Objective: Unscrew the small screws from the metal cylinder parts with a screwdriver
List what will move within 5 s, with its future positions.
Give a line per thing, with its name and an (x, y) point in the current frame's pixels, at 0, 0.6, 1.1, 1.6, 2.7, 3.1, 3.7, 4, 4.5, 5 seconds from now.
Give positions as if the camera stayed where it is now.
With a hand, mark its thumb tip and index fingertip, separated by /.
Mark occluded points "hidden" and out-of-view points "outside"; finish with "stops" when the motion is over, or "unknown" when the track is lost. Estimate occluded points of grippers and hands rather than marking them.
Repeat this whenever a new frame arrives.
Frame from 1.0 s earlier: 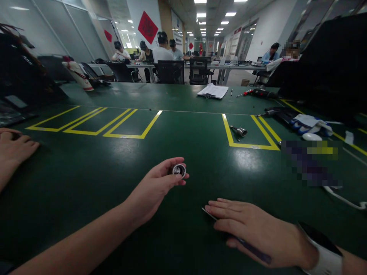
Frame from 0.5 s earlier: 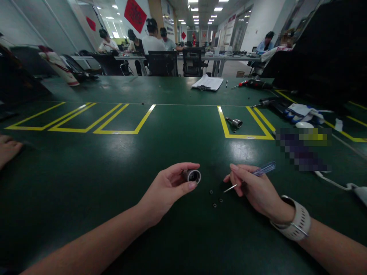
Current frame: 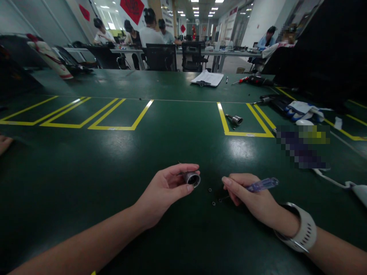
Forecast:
hollow metal cylinder: (193, 179) (195, 164) (191, 166) (188, 165) (192, 173) (193, 176) (190, 175) (189, 164) (191, 162) (195, 172)
purple-handled screwdriver: (252, 188) (250, 175) (249, 169) (232, 178) (228, 219) (227, 226) (252, 199) (242, 176) (239, 193) (243, 216)
small metal washer: (210, 190) (210, 190) (210, 190) (199, 185) hidden hidden hidden hidden hidden hidden
small metal washer: (220, 199) (219, 192) (208, 189) (208, 189) (208, 189) (208, 189) (208, 189) (210, 189) hidden hidden
left hand: (197, 189)/(198, 168) (200, 170)/(200, 155) (194, 171)/(195, 157) (191, 170)/(192, 157) (195, 180)/(198, 165) (195, 179)/(199, 171) (194, 176)/(197, 168) (195, 175)/(191, 157) (194, 171)/(195, 153) (199, 182)/(204, 163)
right hand: (222, 179)/(234, 202) (228, 162)/(235, 185) (233, 155)/(228, 174) (214, 167)/(213, 189) (211, 202)/(202, 205) (205, 204)/(200, 208) (229, 179)/(220, 197) (223, 162)/(225, 186) (215, 177)/(219, 197) (226, 199)/(213, 205)

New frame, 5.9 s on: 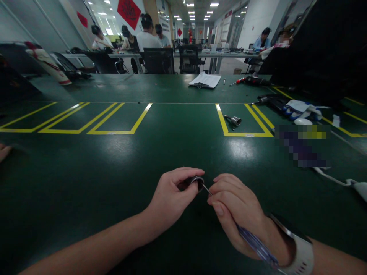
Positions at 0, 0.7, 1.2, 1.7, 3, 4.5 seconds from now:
hollow metal cylinder: (197, 183) (196, 184) (192, 175) (193, 172) (200, 188) (183, 141)
purple-handled screwdriver: (237, 227) (236, 232) (242, 185) (241, 200) (241, 233) (209, 149)
small metal washer: (215, 205) (215, 205) (215, 205) (208, 196) hidden hidden
left hand: (200, 183)/(207, 174) (197, 183)/(206, 173) (198, 185)/(196, 167) (198, 180)/(193, 164) (197, 185)/(209, 179) (191, 144)/(187, 144)
right hand: (216, 203)/(207, 210) (214, 208)/(206, 215) (218, 173)/(228, 201) (218, 185)/(223, 208) (216, 208)/(207, 214) (201, 149)/(194, 150)

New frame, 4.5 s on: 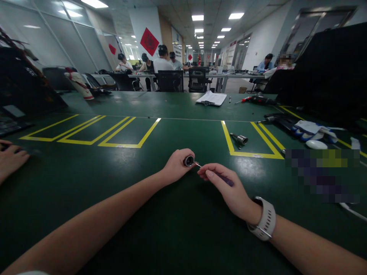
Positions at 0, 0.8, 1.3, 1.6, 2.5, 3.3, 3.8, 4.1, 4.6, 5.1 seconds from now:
hollow metal cylinder: (189, 160) (190, 165) stops
right hand: (207, 172)/(200, 173) (213, 167)/(204, 169) (211, 170)/(202, 173) (210, 171)/(202, 172) (207, 174)/(199, 174) (209, 173)/(200, 174) (214, 168)/(205, 170) (208, 173)/(200, 175) (213, 168)/(205, 171) (213, 167)/(205, 170)

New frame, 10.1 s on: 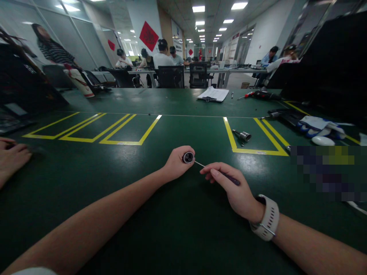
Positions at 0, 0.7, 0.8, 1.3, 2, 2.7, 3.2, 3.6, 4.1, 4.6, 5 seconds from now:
hollow metal cylinder: (188, 157) (187, 156) (188, 157) (190, 161) (191, 161) stops
right hand: (212, 171)/(203, 172) (216, 168)/(209, 174) (216, 170)/(208, 172) (207, 175)/(201, 171) (208, 174)/(203, 175) (213, 166)/(210, 170) (211, 169)/(207, 172) (214, 166)/(211, 170) (213, 167)/(209, 172) (213, 168)/(208, 172) (214, 165)/(211, 169)

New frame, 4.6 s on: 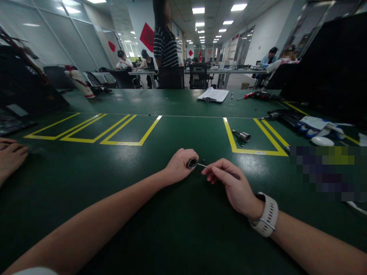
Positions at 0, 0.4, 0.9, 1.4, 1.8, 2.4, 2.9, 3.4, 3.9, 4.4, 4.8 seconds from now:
left hand: (195, 164)/(195, 166) (196, 165)/(194, 166) (195, 164)/(195, 166) (197, 164)/(194, 165) (196, 163)/(195, 165) (194, 163)/(194, 163) (193, 163)/(195, 164) (194, 162)/(194, 161) (198, 163)/(195, 156) (200, 163)/(195, 164) (201, 164)/(194, 165)
right hand: (213, 168)/(209, 172) (214, 165)/(212, 169) (212, 169)/(209, 173) (214, 166)/(213, 171) (216, 164)/(214, 169) (213, 167)/(210, 171) (217, 166)/(213, 171) (219, 163)/(217, 168) (214, 169)/(211, 172) (209, 170)/(205, 173) (209, 172)/(203, 174)

